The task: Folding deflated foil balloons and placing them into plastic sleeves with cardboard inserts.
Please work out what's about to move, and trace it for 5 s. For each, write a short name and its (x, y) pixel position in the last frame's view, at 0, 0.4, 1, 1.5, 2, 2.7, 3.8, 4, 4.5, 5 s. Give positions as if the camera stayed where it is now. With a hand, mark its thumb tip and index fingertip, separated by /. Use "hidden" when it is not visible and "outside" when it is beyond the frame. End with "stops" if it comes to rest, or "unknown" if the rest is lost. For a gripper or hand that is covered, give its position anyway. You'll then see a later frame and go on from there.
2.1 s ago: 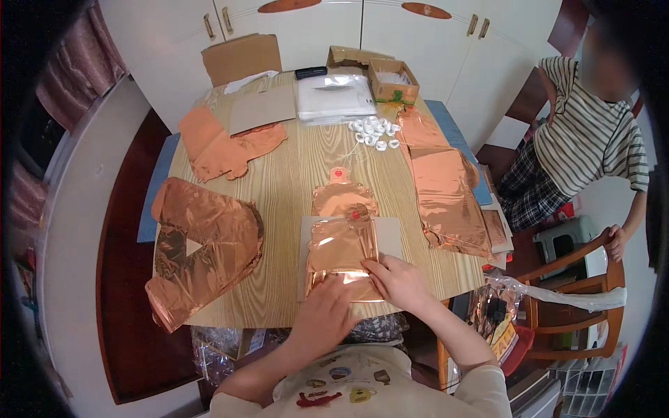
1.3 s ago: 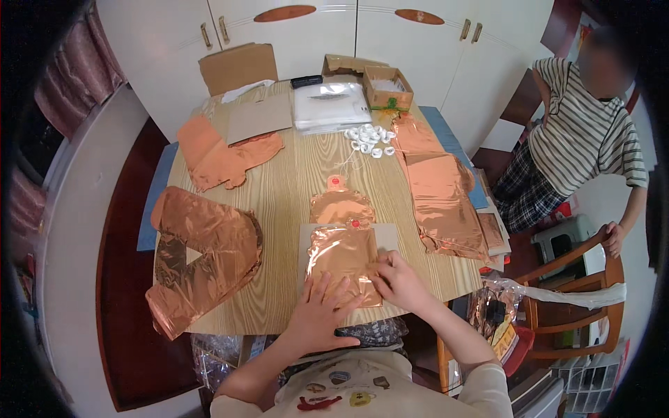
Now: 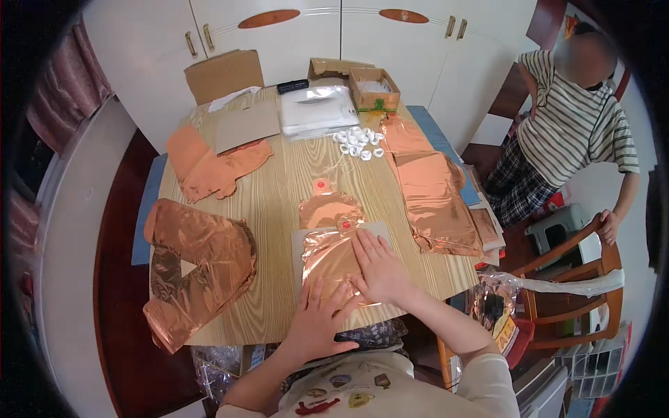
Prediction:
grey cardboard insert: (376, 232) (376, 232) (376, 232) (376, 232) (376, 232) (376, 232) (376, 232) (376, 232) (376, 232) (379, 264)
left hand: (357, 344)/(357, 299) (357, 326)/(338, 276) (347, 305)/(329, 258) (344, 296)/(330, 257) (341, 298)/(329, 259) (345, 299)/(331, 258) (344, 298)/(330, 257) (342, 299)/(327, 259) (350, 302)/(335, 267) (377, 324)/(366, 279)
right hand: (350, 275)/(358, 237) (348, 274)/(356, 231) (350, 269)/(360, 225) (359, 237)/(366, 207) (357, 277)/(362, 244) (350, 279)/(351, 244) (350, 283)/(359, 236) (367, 297)/(373, 250) (382, 282)/(373, 255) (372, 246)/(368, 215)

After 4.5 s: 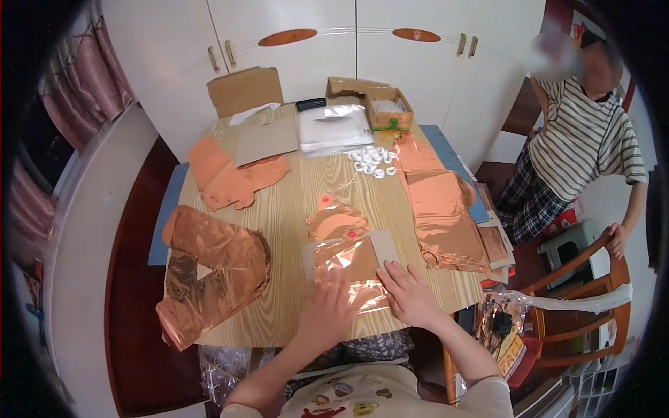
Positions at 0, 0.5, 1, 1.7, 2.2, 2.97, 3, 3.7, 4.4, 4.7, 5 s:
grey cardboard insert: (383, 250) (388, 272) (388, 260) (404, 221) (411, 218) stops
left hand: (358, 313)/(346, 279) (383, 335)/(374, 292) (384, 335)/(373, 293) (384, 335)/(374, 293) (381, 338)/(369, 297) (384, 335)/(362, 289) (385, 335)/(364, 289) (385, 336)/(363, 290) stops
right hand: (389, 295)/(382, 268) (382, 261)/(378, 230) (383, 218)/(383, 218) (430, 206)/(430, 195) (354, 277)/(352, 254) (329, 242)/(335, 229) (325, 238)/(333, 225) (319, 241)/(322, 239) (316, 250)/(325, 215) (315, 226)/(326, 202) (377, 215)/(387, 185)

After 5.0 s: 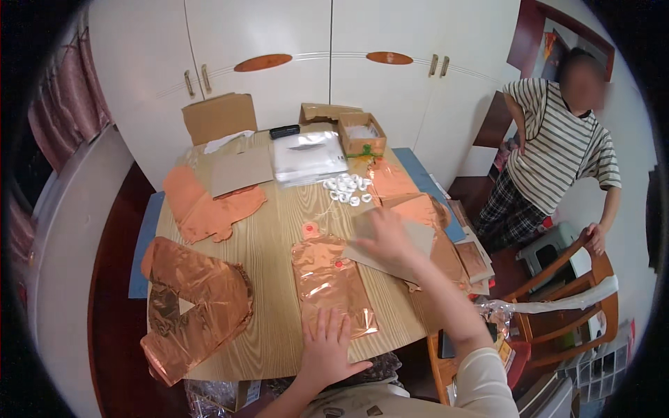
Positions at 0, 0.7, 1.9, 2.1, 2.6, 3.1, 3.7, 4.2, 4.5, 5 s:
folded rose-gold foil balloon bundle: (329, 286) (333, 286) (326, 271) (324, 271) (324, 264) (324, 264) (324, 261) (324, 261) (323, 263) (315, 277)
grey cardboard insert: (393, 246) (399, 230) (340, 337) (343, 334) (343, 328) (342, 327) (342, 322) (341, 320) (342, 324) (338, 337)
left hand: (369, 362)/(346, 320) (366, 362)/(343, 319) (360, 360)/(347, 330) (365, 351)/(350, 321) (366, 339)/(349, 311) (365, 339)/(349, 311) (368, 334)/(352, 306) (368, 335)/(353, 305) (369, 337)/(354, 306) (365, 348)/(347, 318)
right hand: (357, 242)/(366, 212) (416, 200)/(419, 196) (354, 276)/(351, 270) (354, 279)/(350, 272) (355, 274)/(346, 263) (346, 271)/(335, 251) (336, 261)/(336, 233) (339, 268)/(334, 253) (342, 275)/(340, 263) (336, 290)/(334, 276)

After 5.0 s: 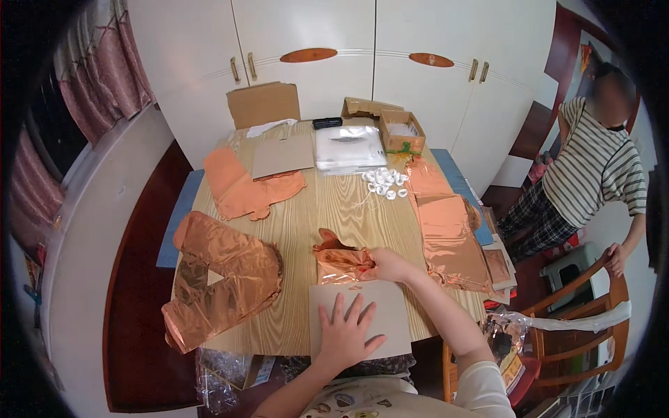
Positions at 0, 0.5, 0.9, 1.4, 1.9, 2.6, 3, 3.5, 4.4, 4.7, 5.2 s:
folded rose-gold foil balloon bundle: (344, 263) (346, 260) (348, 268) (347, 272) (350, 314) (354, 314) (353, 316) (353, 309) (359, 310) (349, 311) (355, 315)
grey cardboard insert: (360, 321) (358, 317) (351, 299) (349, 285) (372, 283) (369, 261) (370, 263) (374, 257) (363, 273) (361, 274) (354, 287)
left hand: (383, 337)/(370, 305) (384, 335)/(372, 305) (385, 338)/(373, 306) (384, 344)/(374, 311) (378, 342)/(371, 319) (330, 316)/(340, 300) (329, 320)/(338, 304) (336, 324)/(341, 292) (367, 328)/(348, 292) (338, 327)/(321, 293) (360, 311)/(369, 282)
right hand: (363, 278)/(362, 265) (362, 266)/(364, 262) (363, 280)/(363, 268) (364, 281)/(362, 269) (374, 309)/(370, 300) (377, 308)/(373, 302) (377, 308)/(374, 303) (380, 312)/(373, 304) (366, 323)/(368, 290) stops

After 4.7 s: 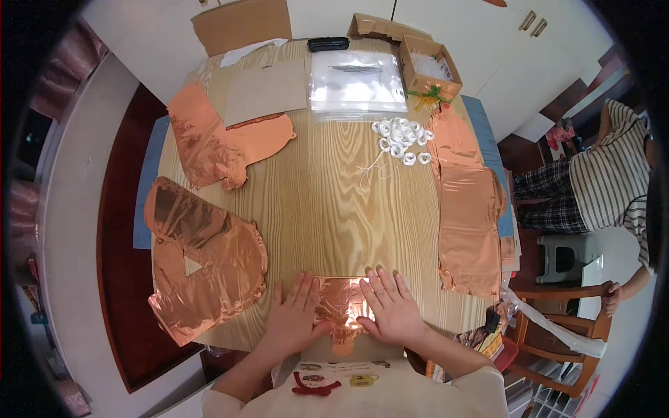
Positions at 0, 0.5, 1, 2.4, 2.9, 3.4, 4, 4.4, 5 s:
folded rose-gold foil balloon bundle: (343, 304) (349, 309) (354, 302) (352, 299) (356, 298) (357, 299) (354, 286) (353, 290) (348, 287)
grey cardboard insert: (362, 346) (353, 358) (339, 371) (343, 365) stops
left hand: (331, 321)/(312, 281) (356, 305)/(369, 275) (354, 296)/(370, 270) (355, 295)/(370, 269) (354, 294)/(369, 270) (356, 295)/(371, 271) (355, 294)/(368, 275) (361, 304)/(362, 262) (338, 304)/(326, 256)
right hand: (360, 319)/(365, 280) (360, 319)/(368, 285) (346, 332)/(353, 308) (358, 318)/(357, 313) (348, 321)/(356, 315) (356, 329)/(356, 320) (351, 344)/(355, 314) (363, 295)/(368, 259) (361, 309)/(370, 262)

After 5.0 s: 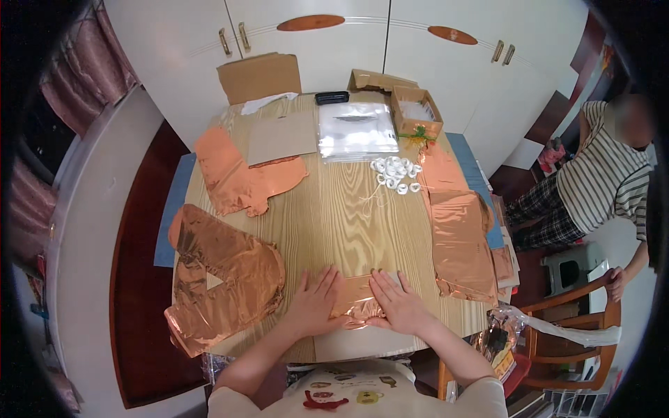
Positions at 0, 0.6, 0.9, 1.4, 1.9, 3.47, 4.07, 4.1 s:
folded rose-gold foil balloon bundle: (356, 301) (362, 301) (361, 300) (362, 297) (360, 306) (347, 334) (308, 318) (299, 316)
grey cardboard insert: (360, 339) (360, 339) (361, 336) (363, 335) (464, 294) (429, 251) (356, 307) (353, 308)
left hand: (347, 317)/(336, 274) (365, 306)/(368, 274) (360, 303)/(369, 274) (360, 301)/(369, 274) (360, 306)/(371, 280) (351, 362)/(351, 330) (296, 345)/(301, 334) (288, 341)/(294, 331)
right hand: (368, 321)/(375, 279) (370, 321)/(375, 286) (364, 362)/(365, 347) (369, 357)/(365, 348) (485, 329)/(488, 326) (360, 333)/(365, 301) (383, 310)/(388, 282) (389, 307)/(392, 278)

